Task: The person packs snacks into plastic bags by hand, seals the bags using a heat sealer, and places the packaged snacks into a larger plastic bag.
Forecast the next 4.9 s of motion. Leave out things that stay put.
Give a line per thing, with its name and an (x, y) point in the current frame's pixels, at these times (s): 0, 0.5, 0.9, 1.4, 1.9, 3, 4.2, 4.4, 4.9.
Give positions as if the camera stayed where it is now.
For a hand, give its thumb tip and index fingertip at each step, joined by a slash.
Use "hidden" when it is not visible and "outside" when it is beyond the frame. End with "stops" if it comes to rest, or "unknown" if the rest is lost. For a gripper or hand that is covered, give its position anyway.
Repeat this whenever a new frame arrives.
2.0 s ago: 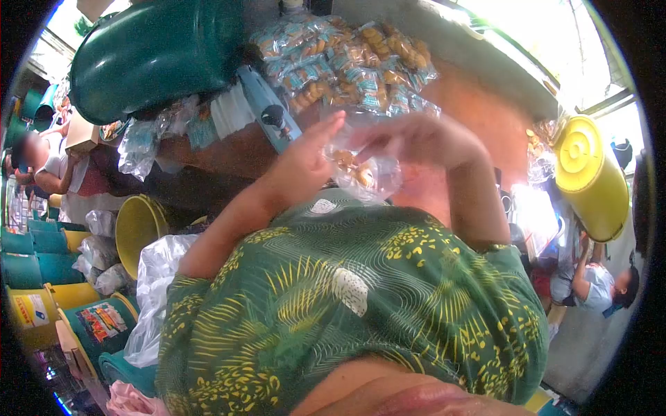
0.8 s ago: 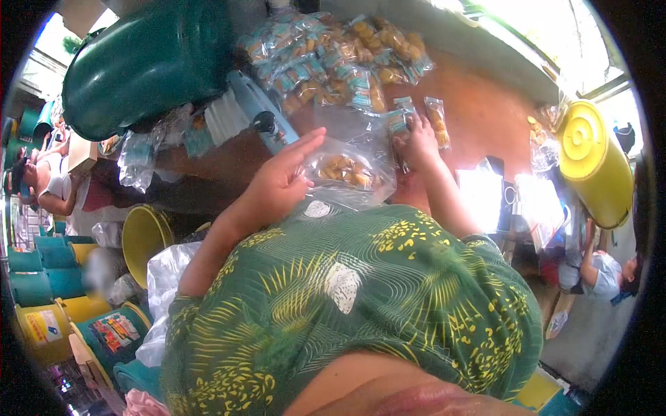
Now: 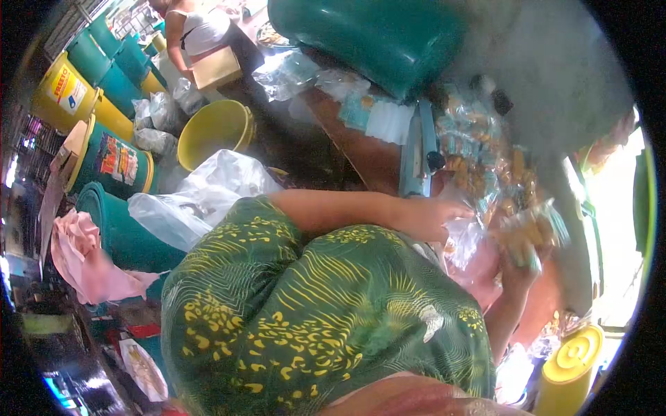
small snack packet: (511, 261) (511, 261) (513, 254) (517, 244) (496, 245) hidden hidden hidden hidden
bunch of small snack packets: hidden hidden hidden hidden hidden hidden hidden (492, 204) (489, 186)
left hand: (446, 233)/(470, 214) (460, 250)/(493, 226) (452, 231)/(477, 205) (445, 219)/(470, 198) (430, 213)/(460, 190) (420, 230)/(456, 220) (450, 225)/(481, 207) (431, 220)/(460, 199) (432, 220)/(461, 198)
right hand: (502, 243)/(520, 220) (462, 251)/(466, 230) (497, 275)/(501, 239) (501, 242)/(506, 248) (491, 204)/(501, 199) (457, 244)/(464, 230) (484, 240)/(480, 235) (507, 195)/(509, 198) (469, 204)/(470, 186)

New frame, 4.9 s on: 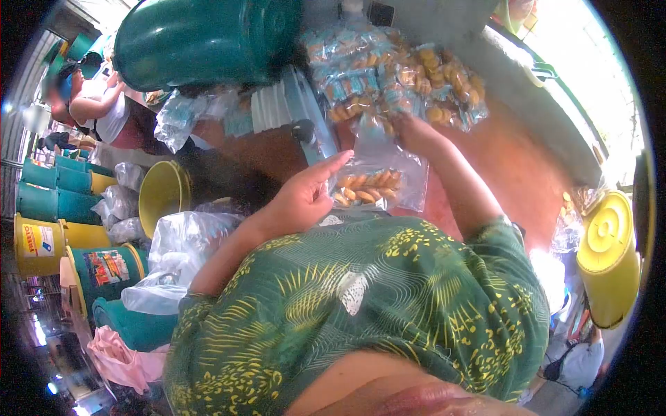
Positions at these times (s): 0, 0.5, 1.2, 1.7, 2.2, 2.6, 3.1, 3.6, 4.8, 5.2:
clear plastic bag of snack packets: (367, 187) (368, 194) (368, 198) (371, 196) (376, 181) (375, 188) (381, 207) (381, 211) (362, 200) (372, 206)
bunch of small snack packets: (401, 109) (400, 143) (365, 187) hidden hidden hidden hidden hidden hidden hidden
bunch of small snack packets: (351, 106) (351, 106) (351, 106) (351, 106) (344, 109) (353, 118) (383, 148) (434, 190) hidden hidden
left hand: (324, 197)/(344, 156) (327, 208)/(349, 166) (345, 208)/(369, 162) (335, 199)/(361, 160) (329, 199)/(360, 156) (323, 203)/(357, 165) (341, 203)/(367, 180) (354, 205)/(385, 169) (354, 194)/(371, 148) (340, 201)/(350, 176)
right hand: (390, 140)/(382, 120) (397, 153)/(403, 137) (383, 193)/(388, 170) (397, 117)/(379, 100) (363, 119)/(356, 105) (367, 137)/(359, 105) (388, 153)/(389, 142) (393, 204)/(423, 146) (367, 200)/(364, 176) (396, 220)/(393, 201)

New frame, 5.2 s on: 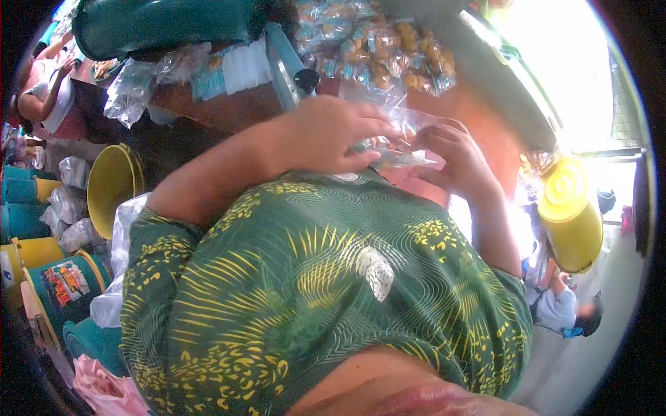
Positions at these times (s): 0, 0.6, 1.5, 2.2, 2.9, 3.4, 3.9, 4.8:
clear plastic bag of snack packets: (401, 148) (389, 149) (386, 152) (383, 145) (310, 105) (285, 109) (275, 81) (264, 76)
blue heat sealer: (288, 71) (288, 71) (288, 71) (288, 71) (288, 71) (288, 71) (288, 71) (315, 61)
left hand: (370, 143)/(382, 118) (366, 149)/(362, 135) (377, 149)/(373, 136) (373, 116)/(371, 115) (242, 128)/(259, 103) (245, 107)/(256, 107) (232, 74)/(243, 80) (226, 69)/(239, 77)
right hand: (420, 161)/(416, 144) (426, 163)/(426, 152) (419, 159)/(423, 155) (431, 142)/(438, 123) (371, 63)/(384, 65) (332, 67)/(329, 71) (324, 48)/(321, 49) (343, 81)/(328, 64)

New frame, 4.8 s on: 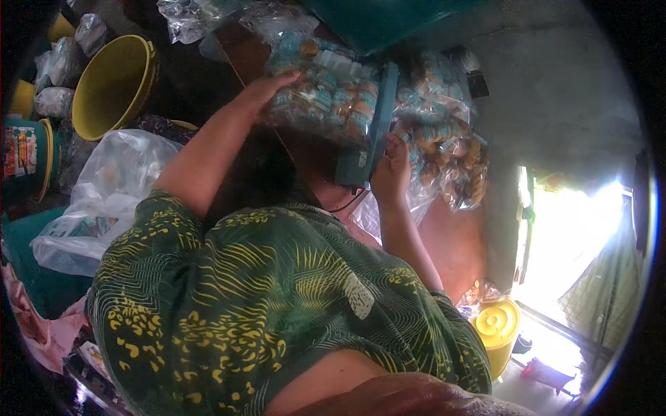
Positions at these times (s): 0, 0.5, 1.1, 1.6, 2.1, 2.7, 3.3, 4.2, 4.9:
clear plastic bag of snack packets: (325, 102) (329, 98) (277, 174) (252, 62) hidden hidden hidden hidden hidden
large white plastic bag: (104, 198) (104, 198) (104, 198) (185, 143) (202, 164) (232, 142) (238, 144) (258, 94) (264, 91)
blue heat sealer: (377, 125) (367, 150) hidden hidden hidden hidden hidden hidden hidden
left hand: (298, 70)/(301, 82) (303, 65)/(316, 72) (267, 173)/(264, 140) (131, 157)/(131, 148) (158, 141)/(154, 140) (223, 85)/(228, 72) (190, 80)/(205, 68) (239, 129)/(210, 109) (234, 128)/(222, 122)
right hand: (385, 159)/(385, 135) (385, 147)/(387, 130) (312, 199)/(294, 132) (249, 104)/(273, 45) (248, 79)/(245, 64) (211, 99)/(199, 89) (225, 84)/(209, 74) (224, 81)/(205, 73) (301, 69)/(283, 54)

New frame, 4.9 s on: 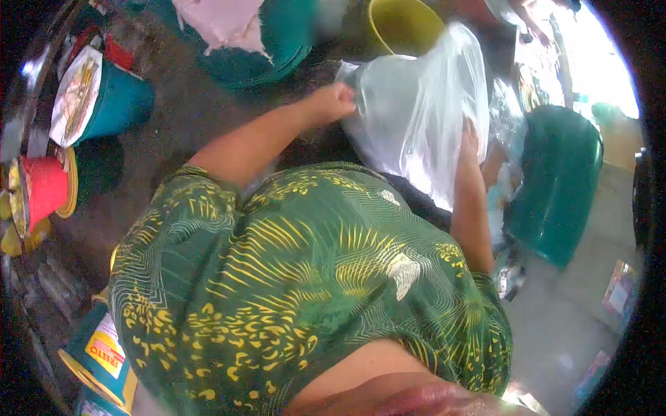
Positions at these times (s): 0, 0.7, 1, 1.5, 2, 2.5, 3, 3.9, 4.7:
large white plastic bag: (416, 114) (412, 120) (415, 117) (424, 126) (424, 118) (398, 107) (388, 123) (387, 124) (381, 106)
left hand: (354, 109)/(350, 96) (365, 134)/(362, 126) (367, 132)/(369, 125) (419, 79)/(404, 35) (433, 42)/(441, 50) (374, 17)/(393, 29) (362, 108)/(381, 71) (360, 99)/(378, 64) (364, 133)/(371, 120)
right hand: (445, 135)/(448, 112) (400, 106)/(401, 97) (396, 102)/(400, 89) (448, 136)/(467, 133) (436, 145)/(451, 147) (395, 100)/(407, 99) (405, 144)/(419, 117) (396, 142)/(410, 117) (455, 156)/(463, 146)

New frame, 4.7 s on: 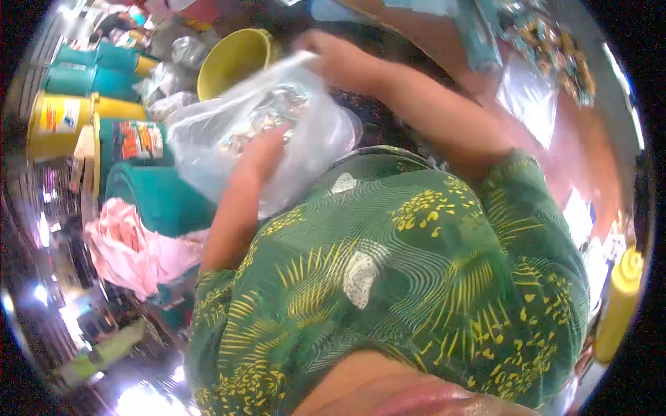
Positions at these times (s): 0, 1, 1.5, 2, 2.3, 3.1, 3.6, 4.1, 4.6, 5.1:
large white plastic bag: (262, 135) (245, 146) (233, 148) (225, 126) (235, 116) (271, 11) stops
empty clear plastic bag: (527, 96) (526, 87) (530, 87) (524, 86) (526, 73) (579, 53) (579, 30) (562, 17) outside outside
left hand: (293, 147)/(285, 133) (177, 152)/(176, 152) (202, 193)/(196, 203) (155, 190)/(158, 198) (120, 148)/(107, 162) outside/(505, 2) (527, 40)/(514, 26) (513, 67)/(501, 69) outside (394, 24)/(397, 7)
right hand: (303, 66)/(297, 51) (526, 125)/(531, 110) (542, 112)/(541, 107) (516, 119)/(515, 113) (516, 115)/(512, 111) (569, 140)/(569, 119) (554, 70)/(558, 59) (529, 35)/(531, 34) (526, 41)/(521, 26) (503, 61)/(503, 51)

